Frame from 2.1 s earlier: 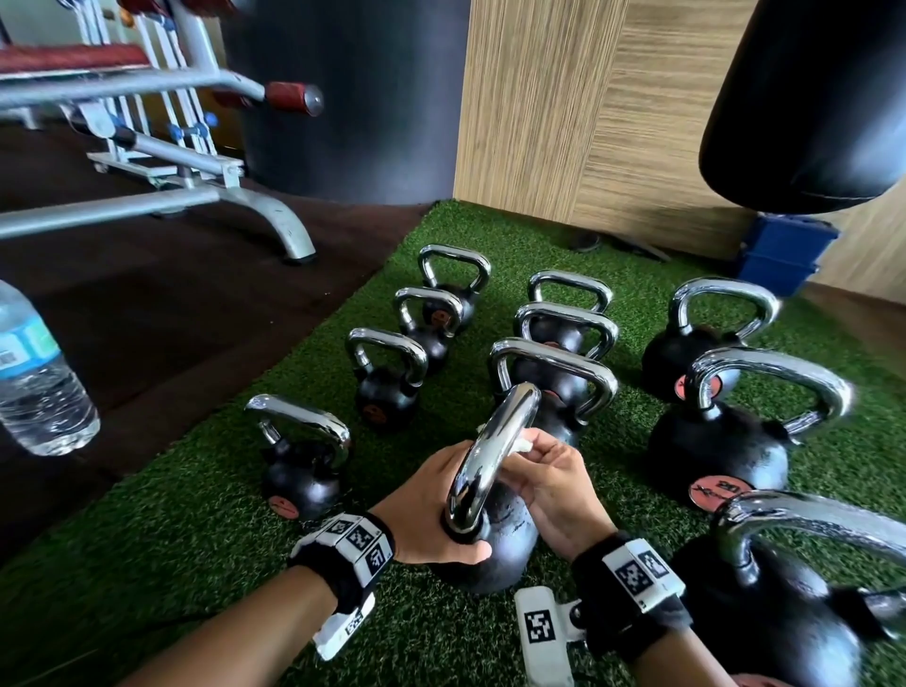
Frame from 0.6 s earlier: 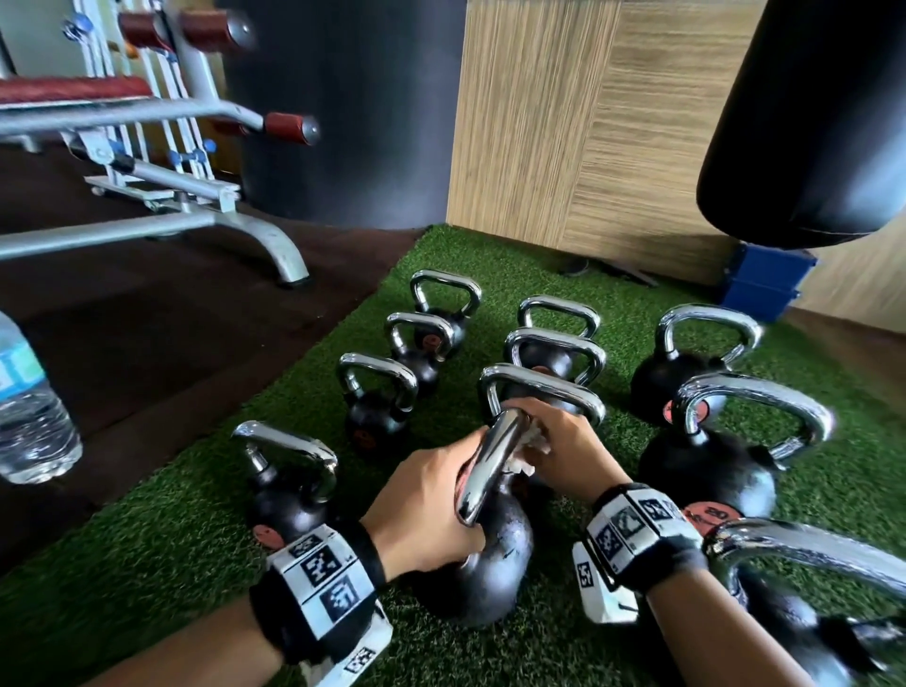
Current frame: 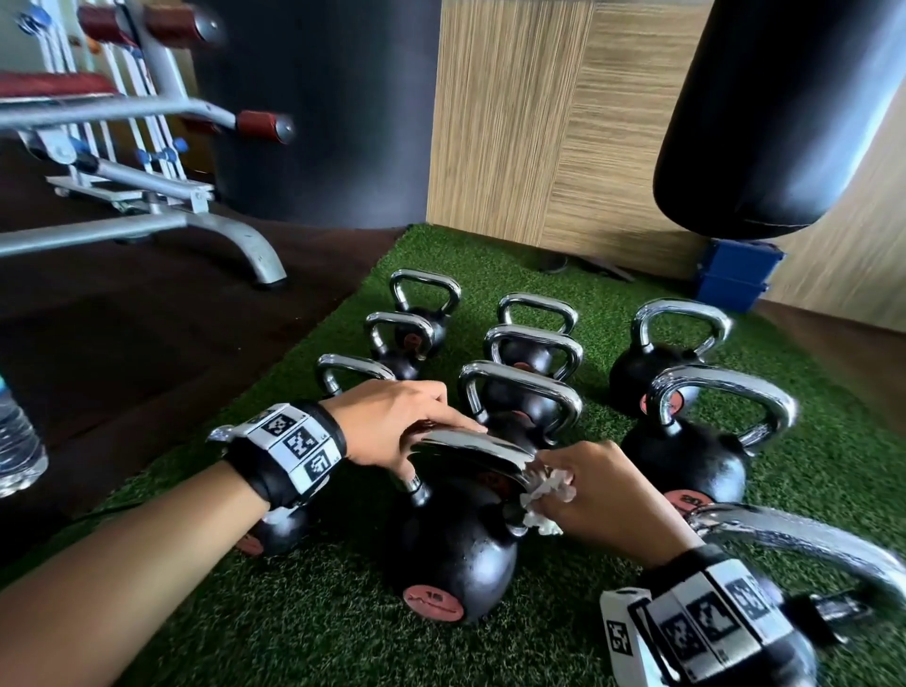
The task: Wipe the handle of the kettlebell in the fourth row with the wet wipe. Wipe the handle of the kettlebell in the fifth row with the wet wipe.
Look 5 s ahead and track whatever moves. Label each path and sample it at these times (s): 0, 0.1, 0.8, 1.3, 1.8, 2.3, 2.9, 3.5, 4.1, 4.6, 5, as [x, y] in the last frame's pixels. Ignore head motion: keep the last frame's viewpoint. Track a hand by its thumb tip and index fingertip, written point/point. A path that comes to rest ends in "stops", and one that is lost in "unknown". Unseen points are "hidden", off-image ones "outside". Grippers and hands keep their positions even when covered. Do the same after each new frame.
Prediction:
white wet wipe: [545, 499] [546, 500] [846, 503] [857, 528] [871, 546] outside [868, 668] [844, 594] [845, 545] [731, 520] [686, 538]
black 20 kettlebell with chrome handle: [786, 588] [786, 588] [786, 588] [855, 600] [807, 612] [813, 620] [775, 622] [788, 637] [743, 635] [738, 626] [737, 623]
left hand: [412, 482]/[487, 422] [414, 482]/[491, 417] [643, 577]/[641, 453] [751, 599]/[747, 556] [742, 599]/[747, 556] [746, 603]/[742, 561] [713, 645]/[671, 618] [838, 575]/[841, 588] [869, 548]/[858, 517] [745, 518]/[746, 497] [678, 531]/[680, 513]
right hand: [543, 496]/[536, 491] [539, 499]/[537, 492] [843, 510]/[835, 482] [848, 526]/[835, 508] [885, 551]/[860, 533] outside [857, 666]/[868, 670] [841, 595]/outside [774, 595]/[795, 602] stops

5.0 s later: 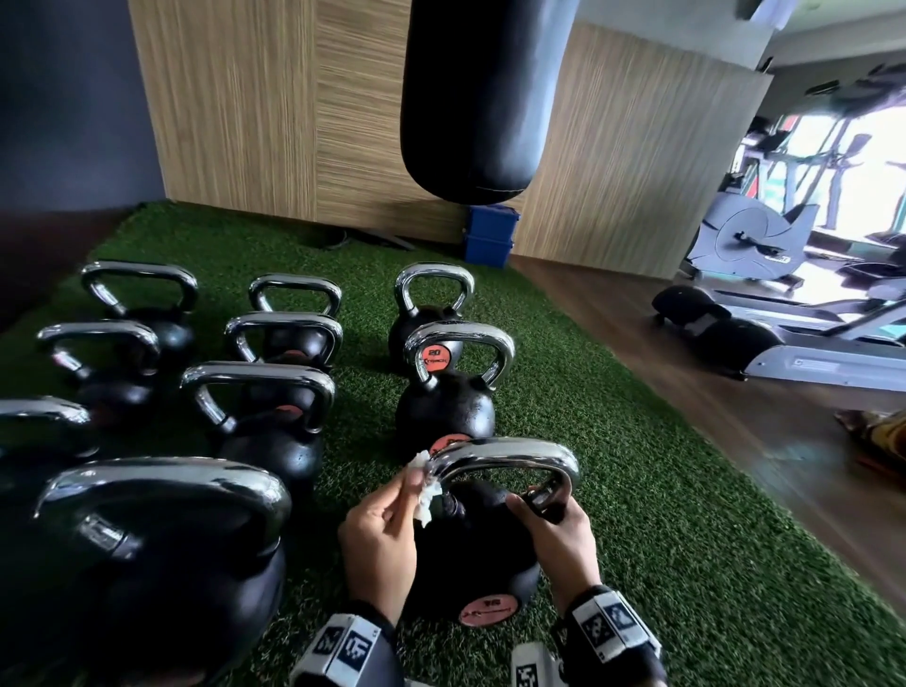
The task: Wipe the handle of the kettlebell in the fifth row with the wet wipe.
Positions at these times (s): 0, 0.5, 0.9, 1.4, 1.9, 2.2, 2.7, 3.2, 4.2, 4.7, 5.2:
white wet wipe: [425, 486] [431, 522] [457, 461] [483, 463] [494, 433] [499, 430] [492, 496] [474, 557] [479, 461] [553, 442] [545, 471]
left hand: [418, 482]/[417, 466] [431, 523]/[434, 515] [460, 460]/[450, 479] [479, 464]/[466, 480] [496, 424]/[492, 438] [502, 424]/[505, 422] [507, 487]/[502, 488] [493, 555]/[493, 541] [489, 449]/[488, 456] [505, 619]/[472, 468] [493, 585]/[494, 476]
right hand: [509, 501]/[524, 503] [510, 508]/[522, 507] [550, 584]/[547, 578] [499, 523]/[497, 481] [496, 515]/[501, 478] [494, 512]/[499, 485] [497, 517]/[501, 486] [491, 519]/[500, 488] [484, 477]/[493, 429] [550, 458]/[558, 434] [544, 477]/[551, 468]

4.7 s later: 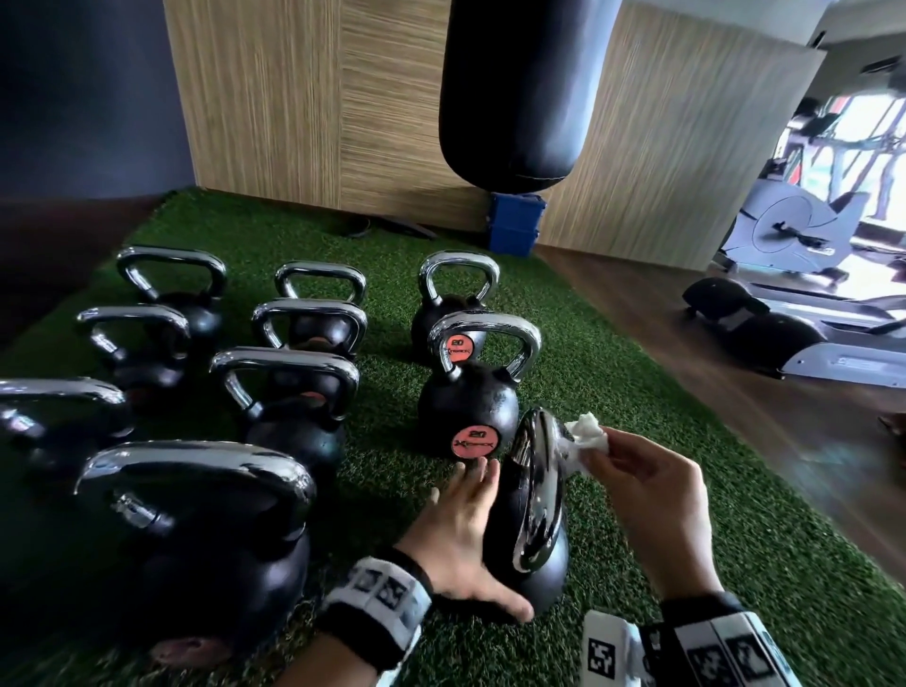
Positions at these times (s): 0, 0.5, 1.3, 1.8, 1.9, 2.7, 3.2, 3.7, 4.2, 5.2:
white wet wipe: [583, 438] [571, 467] [566, 426] [547, 453] [532, 475] [513, 547] [516, 547] hidden hidden [564, 433]
black 20 kettlebell with chrome handle: [521, 524] [506, 527] [510, 527] [507, 526] [509, 527] [501, 528] [499, 530] [501, 530] stops
left hand: [529, 616]/[497, 461] [516, 580]/[519, 470] [518, 583]/[519, 469] [516, 582]/[513, 466] [516, 583]/[515, 473] [516, 581]/[522, 480] [518, 581]/[514, 473] [517, 581]/[516, 468] [518, 582]/[509, 467] [556, 528]/[531, 414]
right hand: [580, 454]/[588, 430] [570, 473]/[578, 464] [565, 439]/[565, 427] [551, 457]/[555, 437] [537, 486]/[541, 463] [509, 539]/[511, 531] [508, 527]/[499, 533] [511, 502]/[502, 491] [530, 460]/[539, 461] [562, 445]/[568, 418]

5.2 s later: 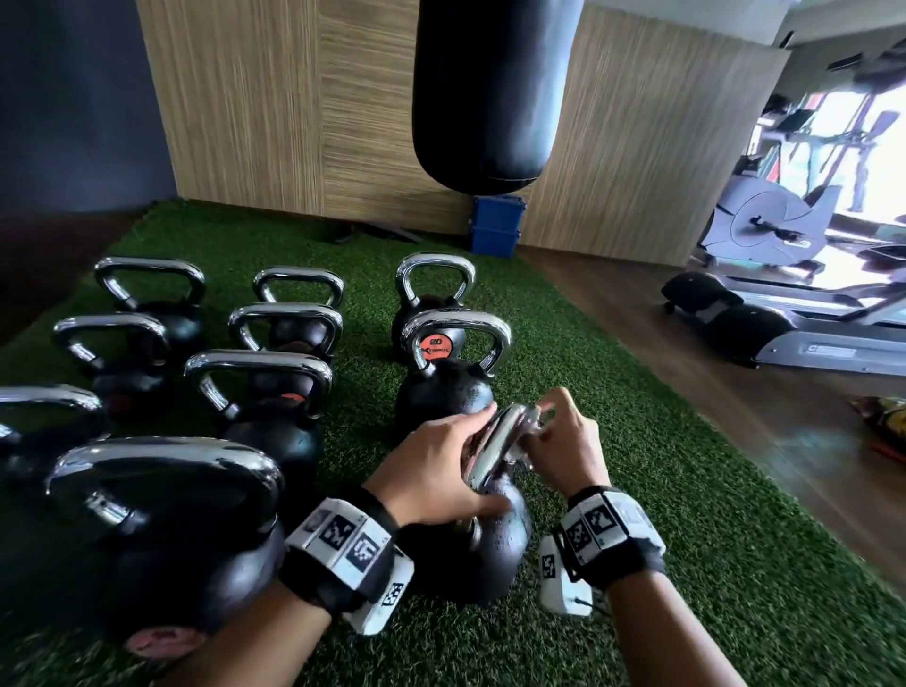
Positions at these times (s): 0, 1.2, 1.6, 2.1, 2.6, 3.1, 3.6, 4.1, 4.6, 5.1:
white wet wipe: [529, 422] [571, 431] [534, 321] [492, 293] [461, 311] [470, 310] [494, 319] [510, 333] [499, 370] [495, 273]
black 20 kettlebell with chrome handle: [478, 517] [478, 506] [468, 476] hidden hidden hidden hidden hidden hidden hidden
black 20 kettlebell with chrome handle: [447, 380] [447, 380] [447, 380] [456, 380] [448, 390] [451, 382] [454, 385] [460, 379] [458, 380] [496, 333]
left hand: [513, 508]/[493, 403] [496, 413]/[493, 390] [418, 388]/[393, 390] [466, 364]/[447, 351] [456, 364]/[425, 382] [458, 363]/[440, 360] [447, 371]/[441, 351] [452, 365]/[444, 345] [454, 364]/[434, 348] [436, 264]/[434, 261]
right hand: [528, 433]/[532, 408] [571, 437]/[548, 415] [532, 328]/[532, 313] [493, 300]/[490, 283] [470, 309]/[461, 304] [468, 313]/[464, 307] [495, 327]/[493, 315] [515, 341]/[517, 327] [504, 375]/[496, 368] [498, 281]/[500, 262]

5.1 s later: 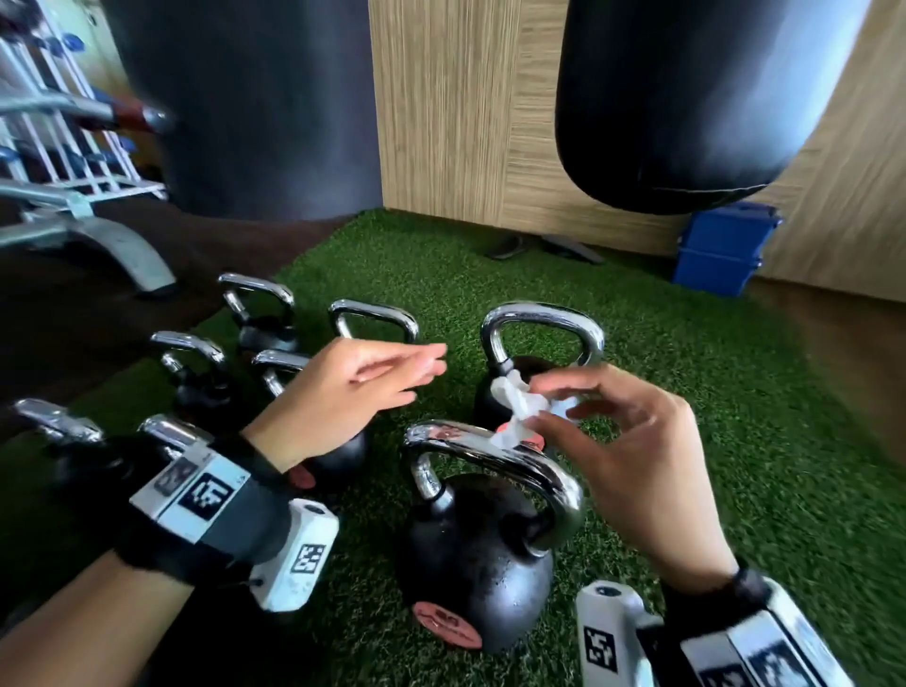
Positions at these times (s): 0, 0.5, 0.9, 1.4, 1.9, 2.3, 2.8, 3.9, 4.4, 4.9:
white wet wipe: [521, 407] [469, 417] [495, 444] [434, 428] [398, 437] [403, 496] [422, 477] [481, 414] [481, 435] [464, 503]
left hand: [422, 363]/[444, 349] [467, 413]/[492, 376] [505, 449]/[519, 420] [435, 429]/[444, 393] [393, 438]/[407, 417] [404, 496]/[418, 495] [435, 472]/[434, 479] [492, 408]/[500, 403] [485, 423]/[483, 440] [467, 497]/[468, 498]
right hand: [527, 422]/[536, 387] [482, 431]/[528, 395] [511, 556]/[527, 510] [512, 559]/[540, 548] [511, 559]/[532, 522] [507, 568]/[537, 526] [554, 595]/[553, 571] [480, 515]/[505, 463] stops

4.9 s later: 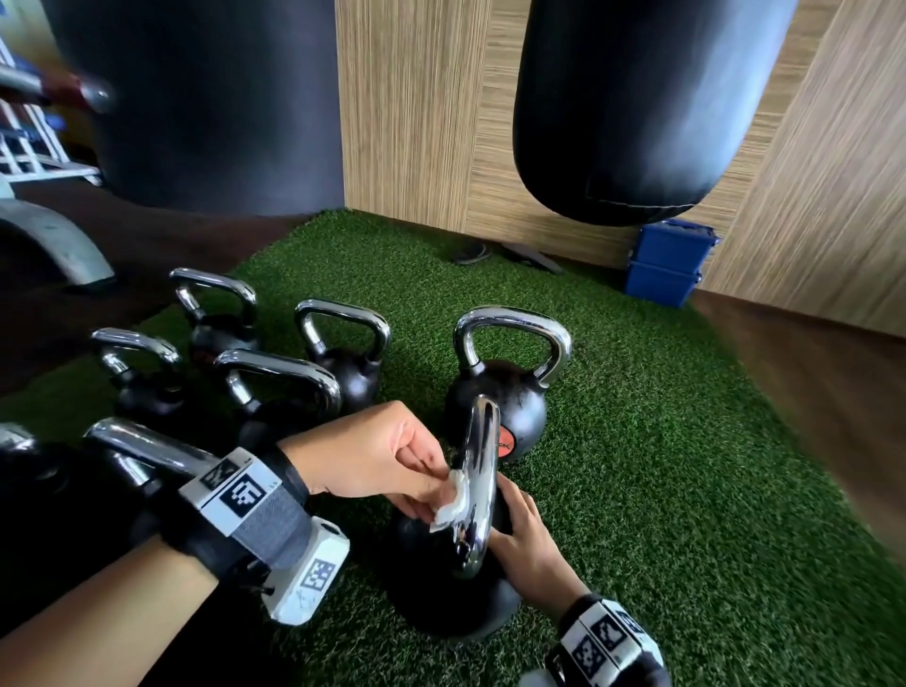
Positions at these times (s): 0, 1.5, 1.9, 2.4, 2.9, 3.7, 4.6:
white wet wipe: [452, 503] [494, 429] [532, 452] [501, 464] [514, 436] [481, 454] [462, 545]
left hand: [455, 497]/[455, 498] [445, 431]/[488, 413] [489, 634]/[486, 465] [467, 562]/[484, 459] [468, 563]/[485, 465] [470, 563]/[486, 470] [475, 565]/[475, 490]
right hand: [467, 520]/[480, 467] [487, 444]/[494, 415] [521, 455]/[528, 437] [491, 463]/[497, 445] [504, 442]/[507, 421] [495, 468]/[481, 446] [455, 539]/[451, 535]

